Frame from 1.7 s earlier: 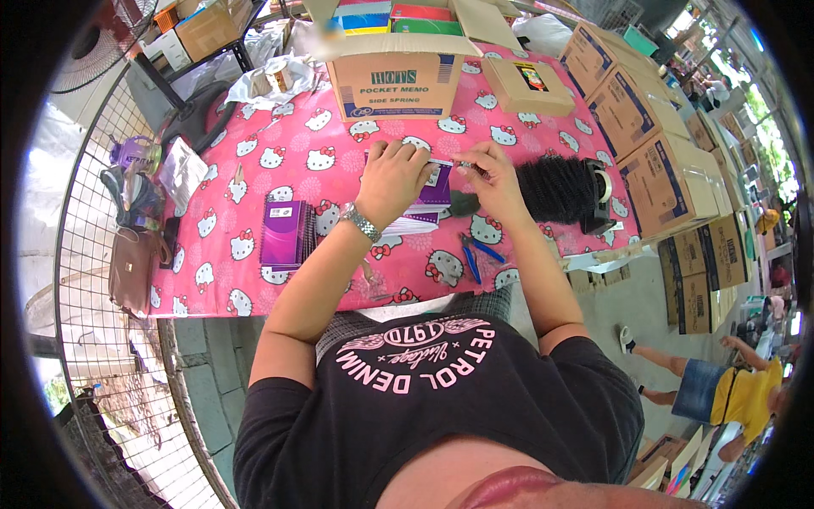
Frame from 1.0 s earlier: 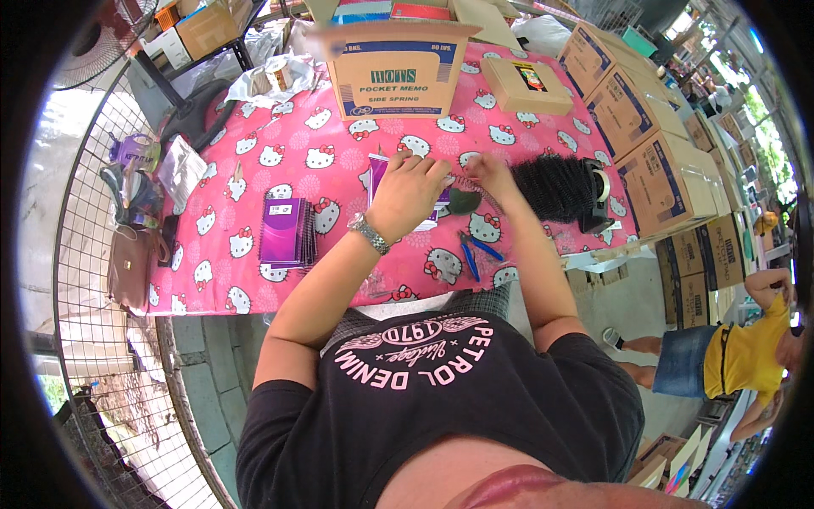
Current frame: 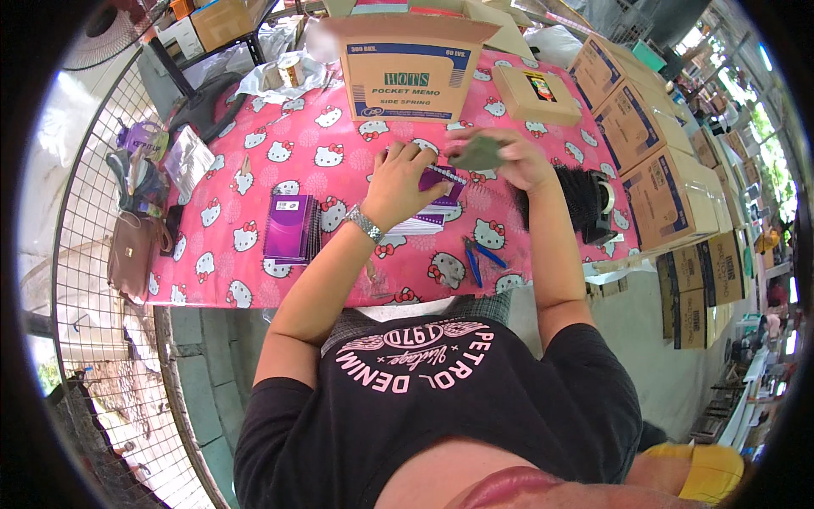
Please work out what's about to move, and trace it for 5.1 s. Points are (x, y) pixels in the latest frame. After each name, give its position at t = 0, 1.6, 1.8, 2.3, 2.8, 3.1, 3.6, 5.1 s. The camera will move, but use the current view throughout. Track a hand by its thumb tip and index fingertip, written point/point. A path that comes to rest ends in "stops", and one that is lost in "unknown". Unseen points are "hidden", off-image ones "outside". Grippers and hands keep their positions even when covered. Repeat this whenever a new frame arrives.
blue-handled pliers: (477, 256) (477, 256) (473, 260) (417, 196) (493, 214) (481, 258) stops
dark green rubber pad: (478, 154) (467, 211) stops
purple pocket notebook: (427, 182) (427, 163) (434, 165) (436, 168) (342, 162) (294, 229) (288, 222) (288, 222)
purple pocket notebook: hidden (418, 190) (418, 190) (418, 190) (418, 190) (418, 190) (422, 182) (437, 182)
black spiral coil: (464, 182) (427, 146) (437, 149) (434, 154) (344, 157) (310, 229) (307, 223) (307, 223)
left hand: (445, 187)/(433, 161) (406, 151)/(403, 150) (407, 157)/(401, 154) (403, 169)/(402, 160) (325, 152)/(329, 141) (298, 196)/(300, 183) (423, 211)/(429, 199) (435, 172)/(428, 162)
right hand: (499, 159)/(464, 150) (462, 218)/(470, 198) (466, 267)/(480, 244) (422, 211)/(430, 175) (479, 227)/(487, 203) (496, 215)/(503, 205) (516, 188)/(518, 187) (491, 179)/(480, 171)

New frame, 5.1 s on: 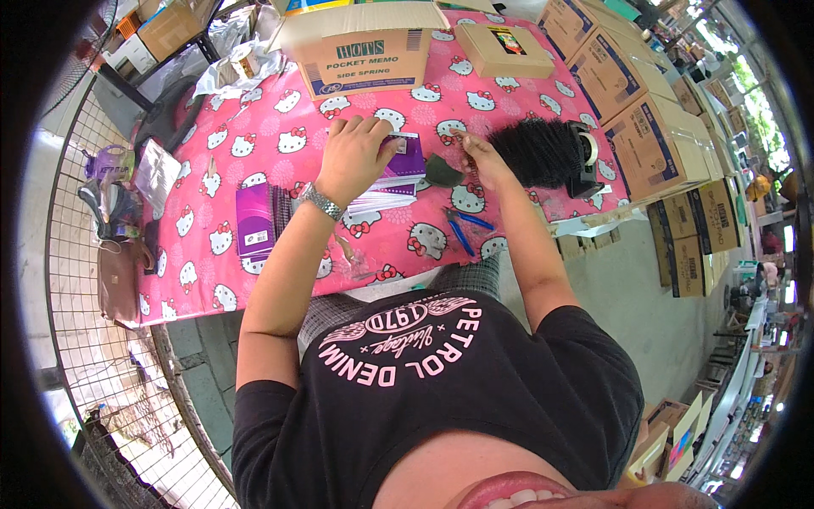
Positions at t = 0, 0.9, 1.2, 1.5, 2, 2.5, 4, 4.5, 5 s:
blue-handled pliers: (460, 224) (460, 224) (460, 224) (460, 224) (460, 224) (460, 224) (460, 224) (431, 198) (361, 175)
dark green rubber pad: (441, 172) (441, 172) (441, 172) (438, 167) (423, 131) (442, 123) (430, 172) stops
purple pocket notebook: (388, 155) (382, 159) (370, 155) (372, 156) (384, 154) (378, 156) (380, 137) (380, 150) (386, 138)
black spiral coil: (458, 137) (438, 139) (438, 142) (444, 148) (446, 154) (423, 157) (386, 117) (380, 124) (383, 126)
left hand: (396, 142)/(387, 133) (398, 146)/(393, 131) (410, 148)/(408, 131) (409, 152)/(404, 138) (410, 158)/(394, 135) (412, 161)/(393, 134) (361, 136)/(355, 129) (364, 133)/(352, 125) (355, 143)/(351, 127)
right hand: (461, 141)/(449, 134) (427, 151)/(419, 132) (430, 137)/(425, 116) (433, 157)/(451, 143) (444, 129)/(420, 124) (449, 132)/(419, 120) (434, 198)/(439, 181) (434, 210)/(438, 178) (376, 185)/(377, 145)

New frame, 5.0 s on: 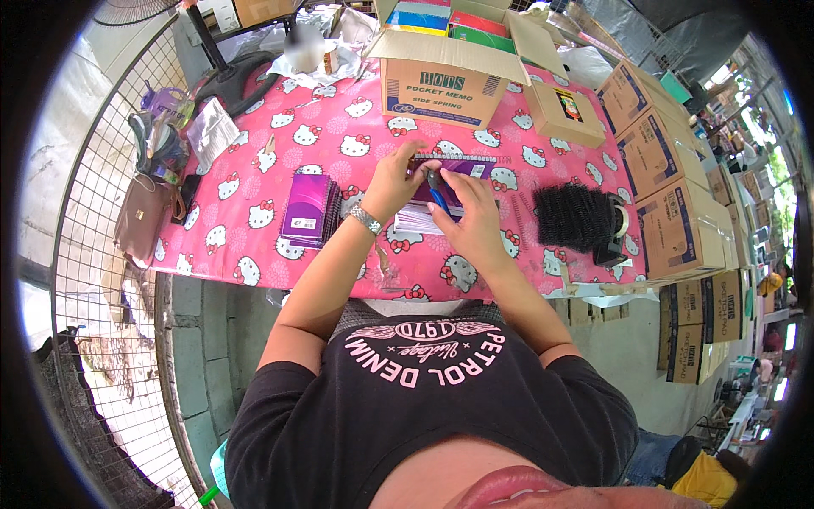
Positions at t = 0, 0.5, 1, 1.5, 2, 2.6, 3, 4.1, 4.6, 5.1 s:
blue-handled pliers: (436, 192) (445, 212) (491, 251) stops
dark green rubber pad: (490, 208) (490, 208) (490, 208) (490, 208) (490, 208) (490, 208) (490, 208) (496, 177) (486, 168) (473, 154)
purple pocket notebook: (457, 168) (452, 164) (302, 201) (309, 203) stops
black spiral coil: (457, 157) (453, 155) (279, 195) (289, 200) stops
black spiral coil: hidden hidden hidden hidden (505, 184) (504, 183) (502, 189) (504, 199) (481, 191) (462, 174)
left hand: (422, 164)/(422, 149) (415, 173)/(419, 159) (279, 214)/(269, 210) (410, 200)/(411, 181) (443, 183)/(450, 174) (464, 181)/(459, 170) (475, 189)/(479, 172) (465, 192)/(455, 171) (464, 195)/(453, 170) (441, 175)/(434, 158)
right hand: (435, 208)/(446, 172) (438, 201)/(431, 190) (489, 251)/(499, 241) (527, 200)/(528, 195) (494, 188)/(492, 170) (490, 186)/(484, 171) (490, 191)/(492, 172) (513, 182)/(481, 165) (500, 182)/(472, 164) (488, 165)/(456, 149)

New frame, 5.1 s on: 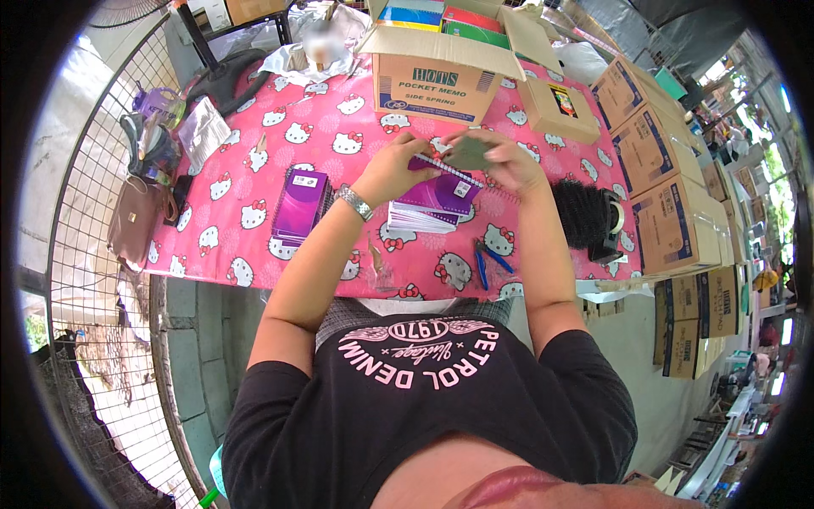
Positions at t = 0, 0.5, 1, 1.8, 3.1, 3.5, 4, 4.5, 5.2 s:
blue-handled pliers: (486, 257) (486, 257) (486, 257) (436, 199) (499, 262) stops
dark green rubber pad: (469, 153) (447, 151) (487, 214) (487, 214) (487, 214) (487, 214) (487, 214) (475, 216) (480, 172)
purple pocket notebook: (445, 185) (446, 182) (449, 172) (448, 170) (303, 203) stops
purple pocket notebook: hidden hidden (440, 201) hidden (440, 186) (440, 183) (430, 182) (440, 179) (438, 182)
black spiral coil: (458, 173) (449, 166) (454, 156) (449, 156) (283, 199) stops
black spiral coil: hidden hidden hidden hidden (529, 183) (496, 178) (493, 182) (503, 189) (484, 195)
left hand: (436, 173)/(429, 155) (433, 173)/(424, 157) (422, 162)/(413, 158) (410, 172)/(412, 161) (437, 194)/(451, 182) (454, 175)/(455, 163) (462, 186)/(465, 169) (464, 187)/(465, 177) (458, 196)/(446, 174)
right hand: (484, 164)/(452, 147) (466, 158)/(442, 145) (471, 247)/(489, 222) (425, 211)/(430, 182) (524, 191)/(522, 177) (486, 180)/(480, 166) (480, 185)/(480, 164) (471, 201)/(482, 190) (487, 180)/(464, 174)

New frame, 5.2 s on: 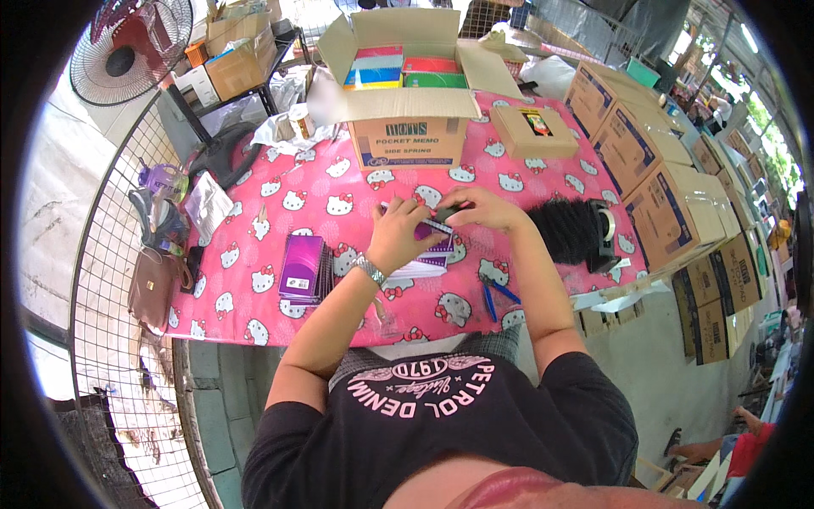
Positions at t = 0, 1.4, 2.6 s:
blue-handled pliers: (493, 293) (493, 293) (403, 239)
dark green rubber pad: (448, 214) (459, 202) (476, 247)
purple pocket notebook: (420, 229) (419, 227) (416, 211)
black spiral coil: (460, 234) (418, 204) (411, 198)
left hand: (441, 239)/(426, 220) (410, 214)/(396, 202) (392, 215)/(387, 207)
right hand: (459, 219)/(440, 218) (451, 206)/(454, 199) (407, 254)/(413, 221)

